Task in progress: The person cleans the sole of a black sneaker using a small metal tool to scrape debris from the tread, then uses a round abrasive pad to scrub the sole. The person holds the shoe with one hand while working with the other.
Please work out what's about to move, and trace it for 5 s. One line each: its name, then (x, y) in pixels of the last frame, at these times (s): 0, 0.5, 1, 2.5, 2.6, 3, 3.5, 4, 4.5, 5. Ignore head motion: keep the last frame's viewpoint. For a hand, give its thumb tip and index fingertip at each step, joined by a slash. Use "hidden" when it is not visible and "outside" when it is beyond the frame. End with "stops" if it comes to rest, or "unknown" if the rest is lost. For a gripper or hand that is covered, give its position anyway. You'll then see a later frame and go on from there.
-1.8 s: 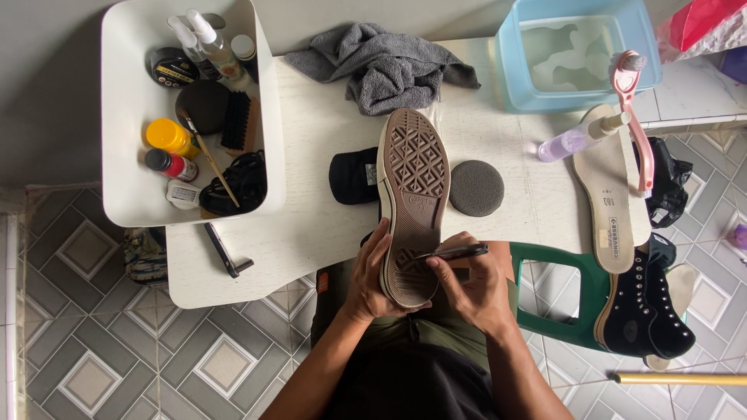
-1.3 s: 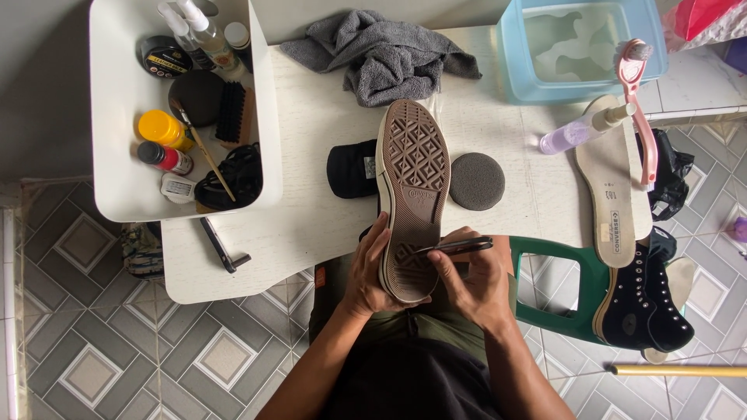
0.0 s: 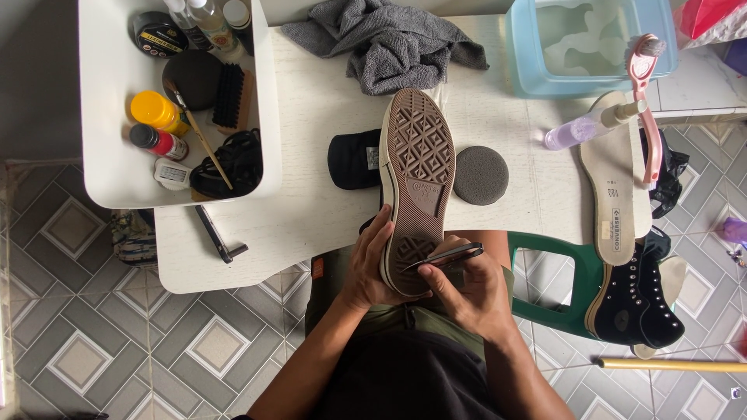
small black metal snips: (447, 255) (444, 256) (501, 266) (448, 294) (449, 295) (440, 295) (494, 256) (474, 223) (472, 217) (469, 225)
left hand: (432, 293)/(392, 222) (432, 294)/(393, 222) (434, 296)/(390, 220) (424, 290)/(390, 227) (424, 289)/(389, 227) (421, 294)/(388, 227) (437, 299)/(391, 224) (438, 300)/(395, 224) (397, 209)/(377, 157) (409, 83)/(373, 116)
right hand: (420, 268)/(428, 268) (428, 264)/(430, 255) (468, 275)/(481, 257) (417, 294)/(421, 290) (416, 293)/(418, 290) (409, 297)/(411, 292) (477, 251)/(470, 239) (477, 223)/(472, 214) (471, 214)/(467, 213) (466, 227)/(462, 224)

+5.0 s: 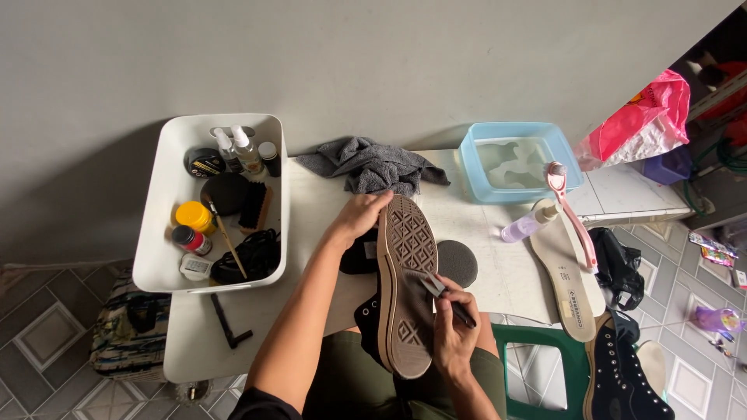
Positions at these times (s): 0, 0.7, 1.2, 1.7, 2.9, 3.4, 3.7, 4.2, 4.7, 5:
black high-top sneaker with brown sole: (405, 283) (377, 291) (373, 297) (364, 292) (350, 306) stops
small black metal snips: (448, 300) (403, 330) (393, 330) (387, 325) (362, 247) (359, 248) stops
left hand: (392, 192)/(366, 215) (365, 184)/(392, 195) (373, 186)/(398, 193) (366, 192)/(398, 202) (372, 198)/(398, 205) stops
right hand: (445, 301)/(442, 300) (397, 341)/(401, 336) (384, 342)/(392, 334) (381, 337)/(388, 331) (341, 244)/(350, 244) (338, 243)/(344, 246) (334, 245)/(337, 246) stops

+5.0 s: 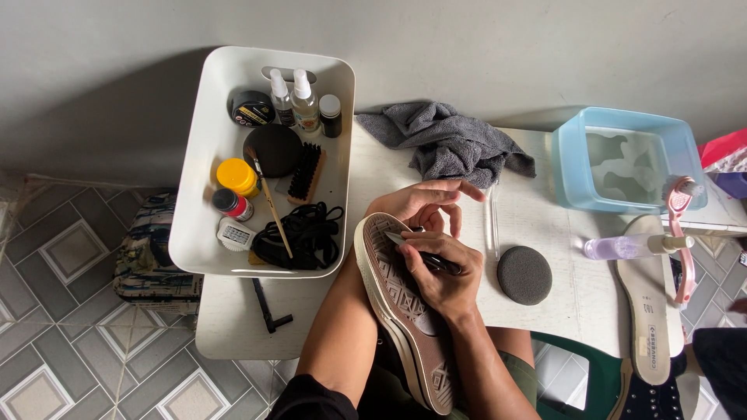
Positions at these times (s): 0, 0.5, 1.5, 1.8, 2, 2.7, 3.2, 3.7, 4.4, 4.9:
black high-top sneaker with brown sole: (405, 313) (405, 311) (404, 312) (405, 313) (407, 315) (459, 286) (533, 270) (463, 228) (456, 223) (467, 275)
small black metal snips: (425, 253) (427, 249) (436, 262) (450, 261) (443, 255) (531, 295) (586, 325) (543, 263) (530, 313) (541, 362)
left hand: (458, 193)/(481, 196) (458, 194)/(480, 198) (460, 191)/(480, 196) (460, 186)/(477, 191) (461, 186)/(476, 190) (419, 156)/(471, 154) (413, 153)/(452, 139) (413, 171)/(467, 169) (409, 152)/(461, 160) (435, 169)/(483, 189)
right hand: (400, 245)/(404, 250) (403, 242)/(407, 247) (423, 275)/(427, 265) (423, 255)/(413, 252) (403, 250)/(403, 237) (451, 299)/(523, 247) (492, 309)/(624, 280) (435, 263)/(515, 212) (443, 327)/(505, 272) (440, 398)/(514, 321)

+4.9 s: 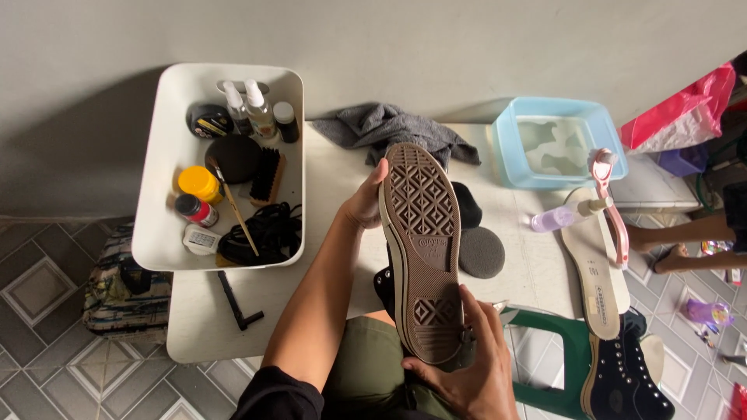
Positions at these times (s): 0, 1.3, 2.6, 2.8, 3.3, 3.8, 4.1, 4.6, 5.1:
black high-top sneaker with brown sole: (421, 253) (425, 274) stops
small black metal snips: (490, 318) (510, 286) (490, 290) (490, 291) (489, 290) (487, 288) (490, 289) (498, 280) (500, 277)
left hand: (383, 162)/(431, 177) (394, 202)/(438, 201) (405, 203)/(437, 199) stops
right hand: (405, 366)/(465, 287) (487, 288)/(509, 280) (468, 281)/(474, 279) (465, 282)/(472, 281) (469, 281)/(473, 279) (470, 282)/(474, 277) (472, 281)/(474, 276) (482, 271)/(483, 268) (483, 268)/(485, 261)

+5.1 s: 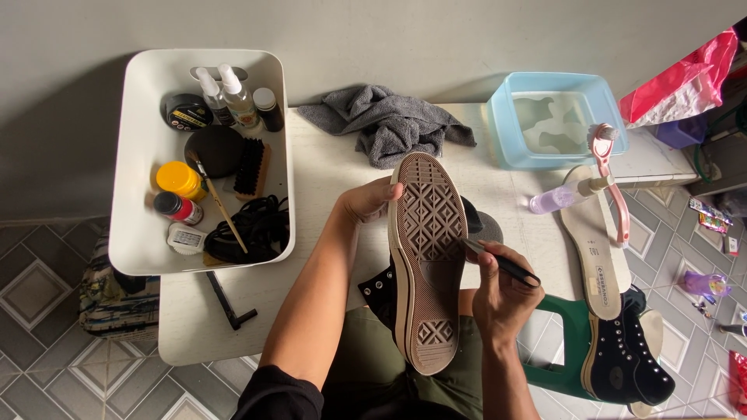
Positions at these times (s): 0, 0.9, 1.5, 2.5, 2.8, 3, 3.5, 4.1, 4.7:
black high-top sneaker with brown sole: (424, 264) (425, 265) (428, 261) (445, 250) (436, 255) stops
small black metal snips: (501, 261) (493, 261) (549, 257) (308, 242) (256, 193) (281, 202) stops
left hand: (400, 191)/(435, 185) (411, 188)/(436, 182) (416, 192)/(436, 185) (424, 188)/(432, 193) (426, 193)/(442, 191) (427, 194)/(439, 189) stops
right hand: (483, 253)/(485, 246) (476, 248)/(478, 248) (547, 254)/(552, 237) (298, 299)/(269, 247) (263, 255)/(239, 208) (313, 263)/(298, 217) (327, 264)/(337, 258) (327, 263)/(335, 266) (307, 264)/(319, 244)

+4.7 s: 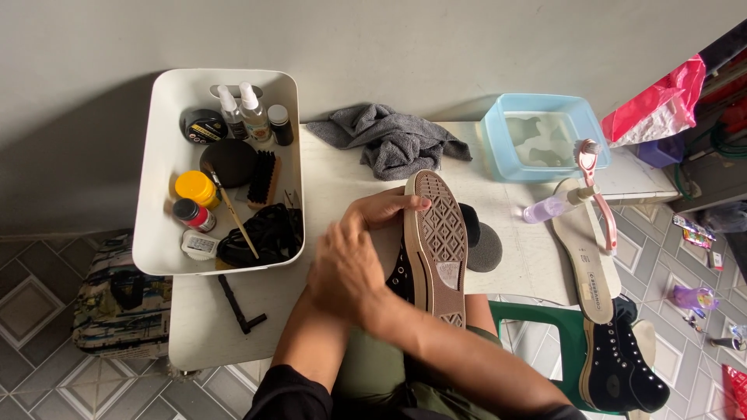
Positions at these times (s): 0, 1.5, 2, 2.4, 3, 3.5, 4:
round dark gray abrasive pad: (483, 249) (483, 249) (483, 249) (486, 275) (465, 229) (481, 241) (437, 207)
left hand: (430, 210)/(441, 198) (426, 210)/(437, 199) (421, 202)/(432, 184) (408, 201)/(417, 187) (412, 198)/(418, 186) (421, 198)/(430, 188) (437, 173)/(436, 170)
right hand: (315, 271)/(327, 252) (441, 251)/(443, 219) (484, 261)/(510, 242) (479, 277)/(490, 267) (461, 229)/(454, 215) (480, 252)/(474, 226) (438, 191)/(430, 174)

